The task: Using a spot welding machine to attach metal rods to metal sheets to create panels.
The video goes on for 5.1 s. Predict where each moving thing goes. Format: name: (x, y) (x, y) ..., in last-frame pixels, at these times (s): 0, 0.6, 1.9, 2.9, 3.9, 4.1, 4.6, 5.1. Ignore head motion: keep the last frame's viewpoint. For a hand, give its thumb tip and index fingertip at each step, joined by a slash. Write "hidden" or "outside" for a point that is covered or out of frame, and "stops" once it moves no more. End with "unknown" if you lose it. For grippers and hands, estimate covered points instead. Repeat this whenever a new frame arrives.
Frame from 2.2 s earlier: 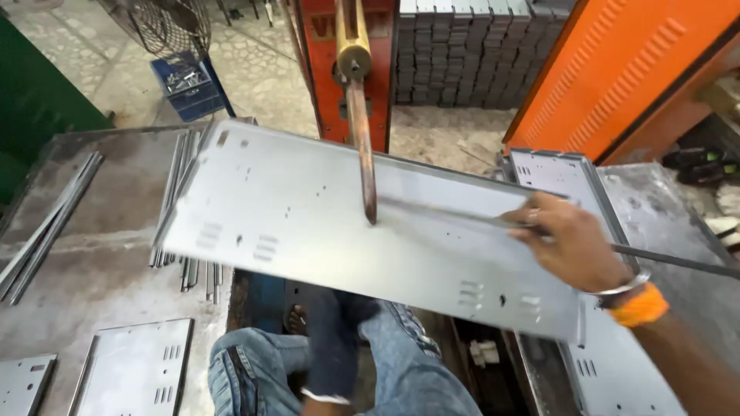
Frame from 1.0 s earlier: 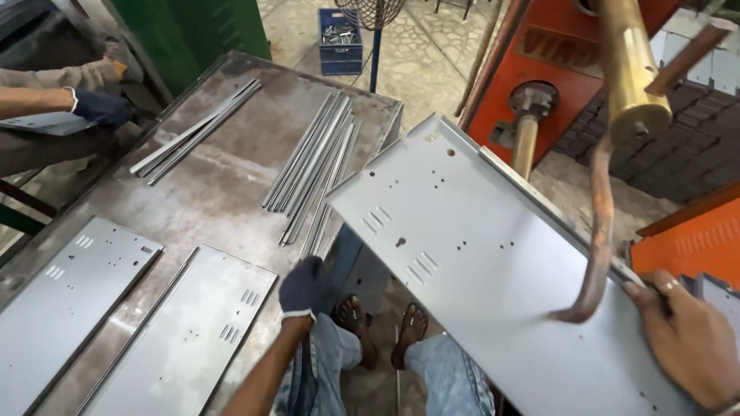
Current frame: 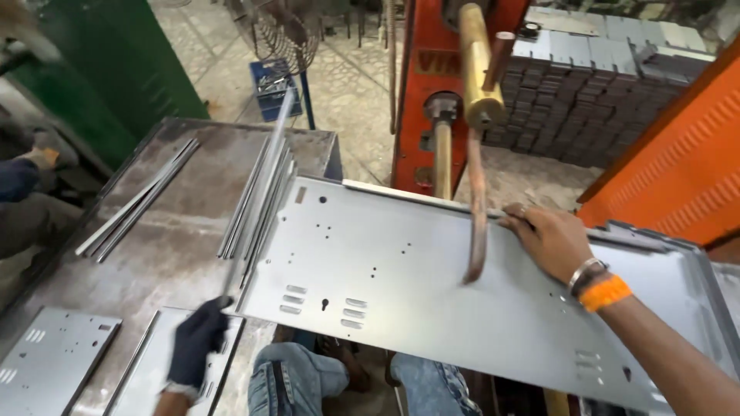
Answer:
grey perforated metal sheet: (462, 283) (461, 295) (486, 286) (483, 292) (469, 296) (467, 295) (468, 303) (494, 360)
long flat metal bar: (503, 215) (488, 212) (506, 210) (499, 211) (486, 218) (485, 215) (482, 219) (503, 265)
thin metal channel rod: (257, 202) (401, 269) (511, 214) (507, 217) (488, 227) (487, 223) (484, 227) (508, 276)
left hand: (218, 311)/(228, 301) (233, 288)/(241, 274) (357, 218)/(356, 215) (364, 212)/(360, 206) (322, 208)/(329, 189) (332, 214)/(338, 199) (325, 231)/(328, 222) (339, 271)/(341, 259)
right hand: (507, 220)/(508, 211) (493, 213)/(496, 208) (710, 381)/(693, 327) (510, 218)/(509, 204) (504, 223)/(507, 215) (503, 223)/(505, 214) (518, 233)/(530, 235) (545, 281)/(553, 276)

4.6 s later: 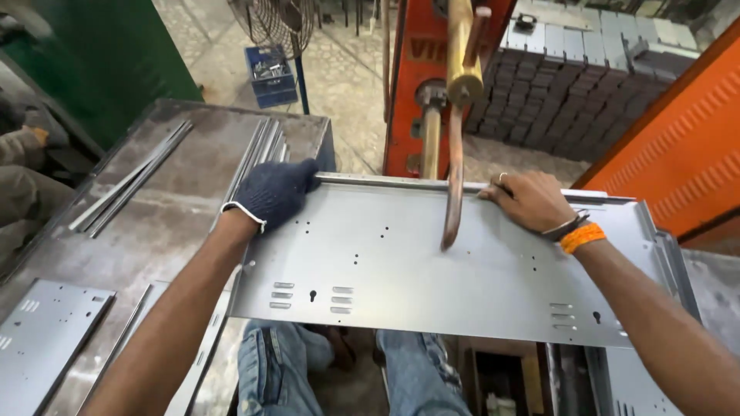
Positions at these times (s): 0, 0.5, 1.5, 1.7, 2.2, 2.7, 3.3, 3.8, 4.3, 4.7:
grey perforated metal sheet: (439, 260) (457, 309) (550, 325) (555, 324) (591, 330) (448, 306) (381, 308) (389, 308) (331, 316) (330, 324)
long flat metal bar: (457, 185) (473, 226) (551, 240) (563, 236) (600, 243) (458, 220) (410, 224) (410, 226) (356, 228) (347, 235)
thin metal channel rod: (457, 191) (474, 233) (556, 244) (563, 240) (606, 247) (460, 226) (409, 229) (409, 230) (355, 232) (346, 239)
left hand: (307, 191)/(310, 183) (319, 227)/(321, 216) (398, 232)/(389, 228) (418, 220)/(418, 195) (434, 215)/(442, 192) (307, 220)/(299, 217) (430, 233)/(419, 221) (426, 232)/(422, 226) (376, 237)/(362, 237) (375, 242)/(361, 242)
right hand: (489, 198)/(501, 200) (510, 240)/(519, 237) (569, 251)/(594, 241) (581, 245)/(617, 240) (617, 256)/(650, 247) (522, 230)/(533, 218) (502, 232)/(518, 243) (497, 238)/(510, 237) (487, 236)/(491, 234) (501, 242)/(492, 232)

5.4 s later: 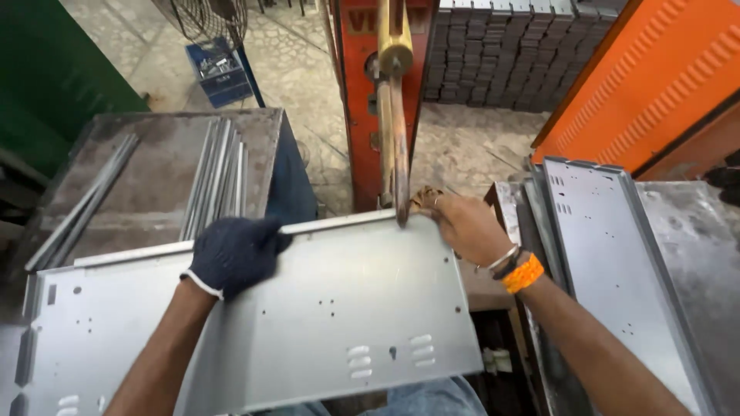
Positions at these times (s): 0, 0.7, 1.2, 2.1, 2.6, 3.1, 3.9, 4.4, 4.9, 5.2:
grey perforated metal sheet: (254, 324) (303, 384) (324, 402) outside (109, 391) hidden hidden hidden hidden hidden
long flat metal bar: (260, 237) (323, 305) (335, 329) (389, 321) (473, 310) (563, 300) (533, 310) (546, 297) (542, 305) (558, 322)
thin metal channel rod: (260, 242) (322, 309) (335, 334) hidden hidden hidden hidden hidden hidden hidden
left hand: (288, 242)/(280, 239) (340, 306)/(327, 307) (363, 349)/(346, 328) (46, 396)/(46, 397) (287, 306)/(301, 305) (463, 300)/(468, 291) (520, 333)/(528, 339) unknown
right hand: (429, 215)/(437, 215) (445, 300)/(446, 270) (403, 323)/(400, 303) (437, 375)/(440, 367) unknown

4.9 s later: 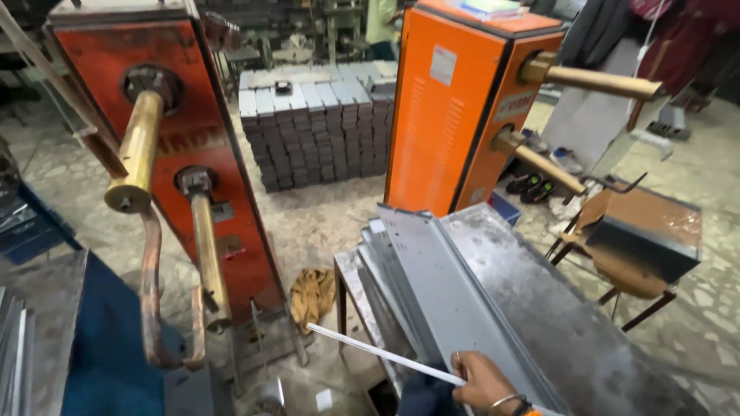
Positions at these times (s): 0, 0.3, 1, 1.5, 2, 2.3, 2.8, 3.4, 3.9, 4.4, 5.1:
long flat metal bar: (422, 369) (437, 381) (423, 375) (420, 358) (425, 332) (423, 309) (430, 298) (424, 289) (465, 260) (489, 265) (484, 277)
grey perforated metal sheet: (453, 318) (455, 318) (456, 313) (459, 315) (455, 304) (455, 293) (454, 289) (445, 285) (460, 269) (479, 271) (482, 289)
grey perforated metal sheet: hidden hidden hidden hidden hidden hidden hidden hidden (456, 273) (475, 276) (474, 293)
left hand: (447, 384)/(445, 389) (449, 384)/(442, 379) (444, 377)/(451, 379) (446, 357)/(450, 359) (450, 339)/(455, 338) (449, 332)/(454, 335) (446, 321)/(451, 319) (444, 322)/(444, 311) (476, 313)/(466, 296) (525, 370)/(495, 321) (517, 380)/(477, 322)
right hand: (457, 393)/(465, 378) (459, 397)/(467, 383) (450, 388)/(457, 374) (453, 382)/(464, 367) (459, 364)/(466, 350) (460, 348)/(464, 336) (456, 345)/(458, 323) (456, 342)/(460, 325) (479, 334)/(483, 321) (484, 321)/(503, 315) (482, 330)/(492, 320)

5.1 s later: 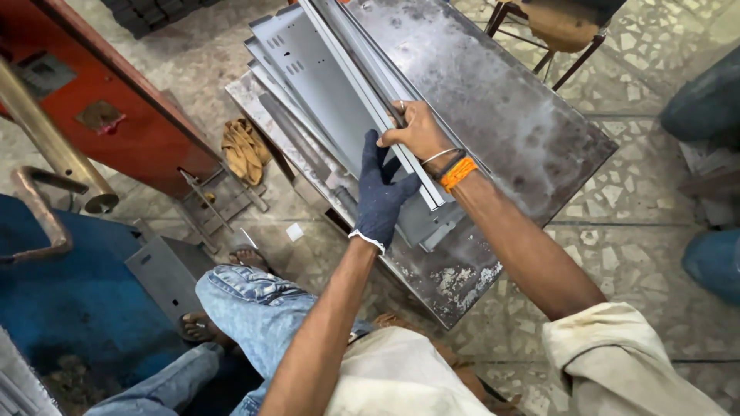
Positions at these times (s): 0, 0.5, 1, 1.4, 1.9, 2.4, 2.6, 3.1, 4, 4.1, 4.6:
long flat metal bar: (372, 75) (382, 84) (376, 81) (373, 85) (368, 87) (382, 60) (360, 60) (359, 20) (339, 92) (367, 54) (94, 124)
grey perforated metal sheet: (376, 92) (387, 95) (382, 93) (378, 99) (379, 104) (376, 85) (375, 79) (381, 54) (325, 160) (311, 170) (85, 283)
grey perforated metal sheet: (362, 98) (371, 101) (367, 104) (360, 104) (356, 114) (343, 136) (347, 124) (352, 115) (318, 146) stops
left hand: (418, 179)/(372, 133) (420, 171)/(391, 128) (417, 172)/(397, 134) (417, 173)/(391, 145) (400, 184)/(371, 162) (366, 214)/(346, 190) (380, 221)/(334, 175) (415, 215)/(400, 170) (319, 192)/(316, 172) (281, 209)/(278, 182) (83, 377)/(84, 349)
right hand: (381, 140)/(391, 126) (383, 138)/(391, 122) (379, 141)/(388, 126) (378, 146)/(394, 132) (387, 146)/(406, 128) (396, 132)/(407, 118) (391, 130)/(405, 120) (410, 82)/(412, 70) (369, 150)/(400, 145) (380, 134)/(404, 134) (184, 204)/(198, 201)

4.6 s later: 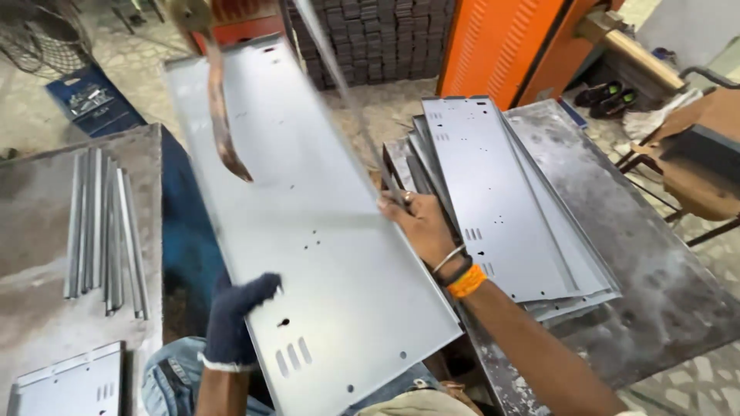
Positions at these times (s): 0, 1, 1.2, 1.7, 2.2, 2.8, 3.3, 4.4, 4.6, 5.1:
long flat metal bar: (364, 133) (278, 161) (277, 142) (301, 138) (314, 143) (315, 140) (291, 137) (273, 147) stops
grey perforated metal sheet: (306, 225) (246, 215) (255, 228) (296, 215) (314, 205) (310, 206) (300, 209) (281, 222) stops
thin metal channel rod: hidden hidden hidden hidden (123, 246) (131, 246) (34, 233) (283, 149) stops
left hand: (277, 286)/(278, 269) (259, 316)/(273, 300) (242, 281)/(253, 273) (226, 294)/(237, 275) (153, 310)/(147, 315) (160, 306)/(154, 308) outside (63, 226)/(75, 211) (80, 225)/(88, 212) (102, 213)/(99, 201)
right hand: (388, 201)/(389, 204) (307, 159)/(318, 128) (303, 140)/(323, 124) (310, 141)/(321, 133) (327, 147)/(341, 144) (328, 146)/(340, 140) (300, 136)/(305, 130) (293, 141)/(292, 134) (291, 143)/(290, 136) (289, 147)/(296, 140)

